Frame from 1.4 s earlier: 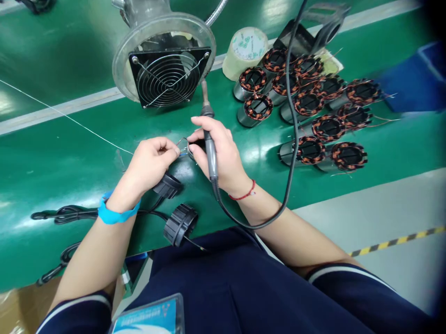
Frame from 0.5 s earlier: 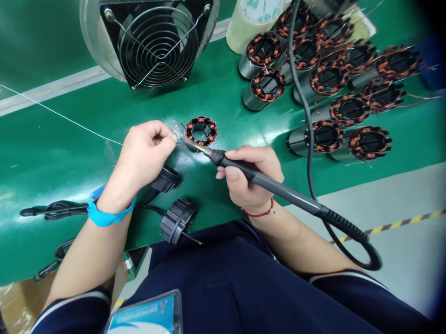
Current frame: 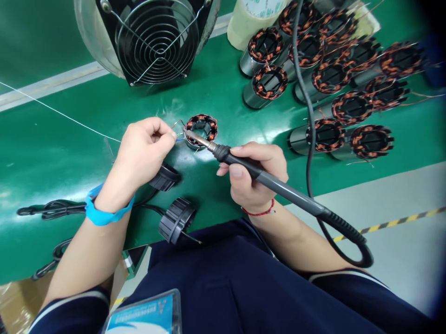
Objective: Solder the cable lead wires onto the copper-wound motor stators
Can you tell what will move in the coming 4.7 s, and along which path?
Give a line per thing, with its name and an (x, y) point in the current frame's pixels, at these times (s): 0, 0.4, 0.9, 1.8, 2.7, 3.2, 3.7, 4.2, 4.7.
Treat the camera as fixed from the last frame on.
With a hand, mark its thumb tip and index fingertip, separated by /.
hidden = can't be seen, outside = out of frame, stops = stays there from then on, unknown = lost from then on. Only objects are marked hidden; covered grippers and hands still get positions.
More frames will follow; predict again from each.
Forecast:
soldering iron: (259, 174) (249, 160) (216, 150) (213, 144) (214, 140) (255, 182) (250, 184) (251, 178) (251, 179)
solder wire: (78, 122) (76, 123) (69, 119) (64, 96) (71, 103) (80, 108) (84, 110) (86, 114) (85, 114)
copper-wound motor stator: (201, 132) (201, 132) (197, 133) stops
right hand: (228, 169)/(227, 156) (221, 161)/(226, 128) (191, 142)/(187, 114) (191, 136)/(183, 108) (191, 137)/(188, 104) (220, 174)/(223, 161) (216, 176)/(219, 161) (218, 173)/(224, 157) (220, 173)/(225, 158)

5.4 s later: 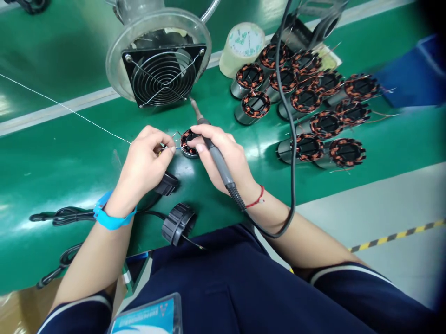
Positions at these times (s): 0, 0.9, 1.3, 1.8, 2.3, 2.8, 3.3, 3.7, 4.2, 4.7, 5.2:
soldering iron: (215, 155) (205, 155) (205, 153) (203, 153) (203, 154) (205, 153) (203, 153) (213, 158) (205, 168) (202, 158) (255, 123)
solder wire: (89, 121) (88, 132) (90, 137) (91, 135) (94, 134) (86, 135) (85, 133) (67, 142) (78, 145) (76, 145) (6, 143)
copper-wound motor stator: (192, 144) (192, 153) (192, 156) (192, 156) (191, 159) (191, 159) (190, 161) (192, 165) (192, 164) (188, 155) (129, 124)
black end cap with cable and lead wires: (166, 184) (164, 181) (166, 181) (167, 180) (167, 180) (165, 179) (164, 182) (161, 189) (164, 189) (163, 198) (112, 149)
left hand: (170, 150)/(171, 148) (181, 153)/(178, 158) (180, 150)/(176, 157) (179, 153)/(171, 157) (184, 155)/(175, 159) (177, 150)/(172, 154) (177, 154)/(172, 163) (173, 161)/(169, 168) (186, 166)/(172, 173) (182, 167)/(178, 177) (90, 120)/(95, 117)
right hand: (197, 146)/(189, 132) (186, 163)/(183, 139) (190, 154)/(187, 133) (188, 154)/(183, 135) (188, 155)/(183, 135) (188, 155)/(185, 130) (185, 152)/(181, 133) (193, 160)/(189, 136) (188, 171)/(184, 151) (189, 157)/(185, 137) (243, 136)/(238, 117)

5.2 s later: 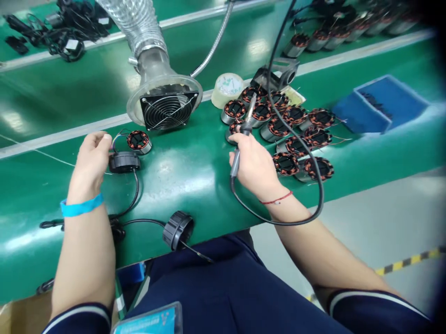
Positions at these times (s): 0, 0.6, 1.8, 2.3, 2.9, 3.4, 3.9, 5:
soldering iron: (241, 144) (228, 170) (212, 180) (217, 178) (231, 173) (232, 193) (226, 184) (223, 185)
solder wire: (45, 155) (31, 130) (94, 157) (97, 163) (109, 159) (98, 150) (100, 162) (110, 147)
copper-wound motor stator: (236, 133) (201, 179) (200, 178) (204, 176) (211, 167) stops
black end cap with cable and lead wires: (178, 230) (178, 230) (178, 230) (178, 230) (178, 231) (166, 201) (173, 199) hidden
left hand: (110, 139)/(113, 136) (104, 172)/(110, 177) (188, 182)/(187, 194) (190, 191)/(189, 198) (187, 232)/(191, 219) (161, 187)/(168, 187) (174, 172)/(171, 177) (187, 182)/(185, 190)
right hand: (233, 154)/(228, 139) (213, 178)/(208, 166) (196, 193)/(194, 171) (198, 189)/(198, 166) (213, 179)/(213, 155) (213, 201)/(210, 178) (202, 189)/(207, 167) (196, 190)/(206, 164)

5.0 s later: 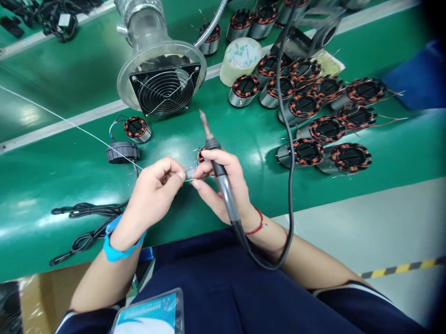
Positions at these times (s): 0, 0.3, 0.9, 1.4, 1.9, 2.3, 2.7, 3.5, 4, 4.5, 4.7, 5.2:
soldering iron: (222, 178) (230, 170) (260, 169) (262, 186) (258, 186) (256, 185) (256, 185) (256, 182) (223, 160) (226, 158) (218, 160) (229, 159)
solder wire: (94, 137) (96, 141) (108, 131) (122, 136) (124, 137) (125, 138) (126, 139) (125, 139) (119, 135) (113, 136) (109, 135) (110, 131)
left hand: (184, 174)/(182, 182) (188, 178)/(187, 187) (187, 157)/(190, 163) (188, 155)/(191, 162) (188, 156)/(192, 161) (186, 156)/(192, 161) (185, 156)/(191, 161) (187, 154)/(190, 160) (187, 153)/(191, 159) (185, 152)/(188, 152) (186, 153)/(184, 157) (196, 161)/(192, 173)
right hand: (192, 183)/(202, 155) (198, 174)/(207, 145) (242, 165)/(239, 137) (235, 181)/(235, 169) (234, 182)/(231, 170) (233, 181)/(230, 169) (233, 181)/(231, 169) (232, 178)/(234, 161) (205, 155)/(203, 133) (205, 159)/(207, 134) (200, 160)/(200, 139) (199, 160)/(212, 128)

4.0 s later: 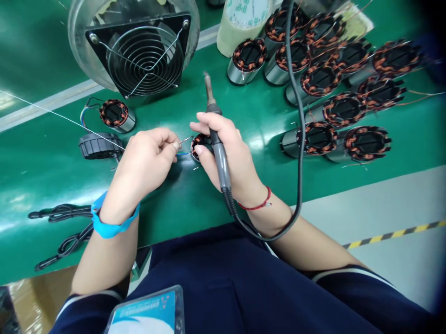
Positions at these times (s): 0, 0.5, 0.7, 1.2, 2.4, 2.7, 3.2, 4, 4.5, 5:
soldering iron: (220, 153) (223, 152) (213, 154) (226, 153) (223, 155) (246, 194) (248, 201) (250, 199) stops
solder wire: (82, 126) (73, 127) (65, 127) (61, 121) (79, 123) (86, 125) (94, 129) (96, 130) stops
left hand: (176, 145)/(181, 152) (173, 145)/(176, 143) (174, 146)/(171, 151) (186, 155)/(182, 170) (174, 148)/(174, 156) stops
right hand: (197, 147)/(194, 120) (197, 153)/(199, 120) (191, 155)/(189, 128) (189, 155)/(204, 112) (198, 149)/(195, 119) (215, 182)/(223, 165) (211, 191)/(218, 176) (217, 188)/(220, 173) stops

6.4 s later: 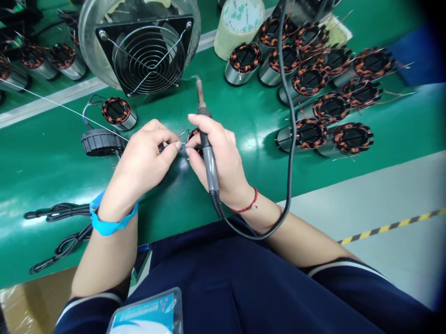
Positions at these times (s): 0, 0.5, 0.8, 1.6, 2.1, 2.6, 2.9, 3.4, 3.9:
soldering iron: (208, 150) (218, 147) (218, 146) (233, 153) (270, 193) (267, 192) (266, 192) (264, 191) (261, 188)
solder wire: (85, 117) (80, 110) (81, 103) (93, 109) (107, 120) stops
right hand: (188, 150)/(185, 121) (188, 148)/(195, 112) (188, 147)/(194, 114) (210, 146)/(210, 118) (232, 184)/(236, 169) (231, 184)/(235, 169) (231, 183)/(234, 170) (230, 184)/(233, 170) (230, 180)/(236, 159)

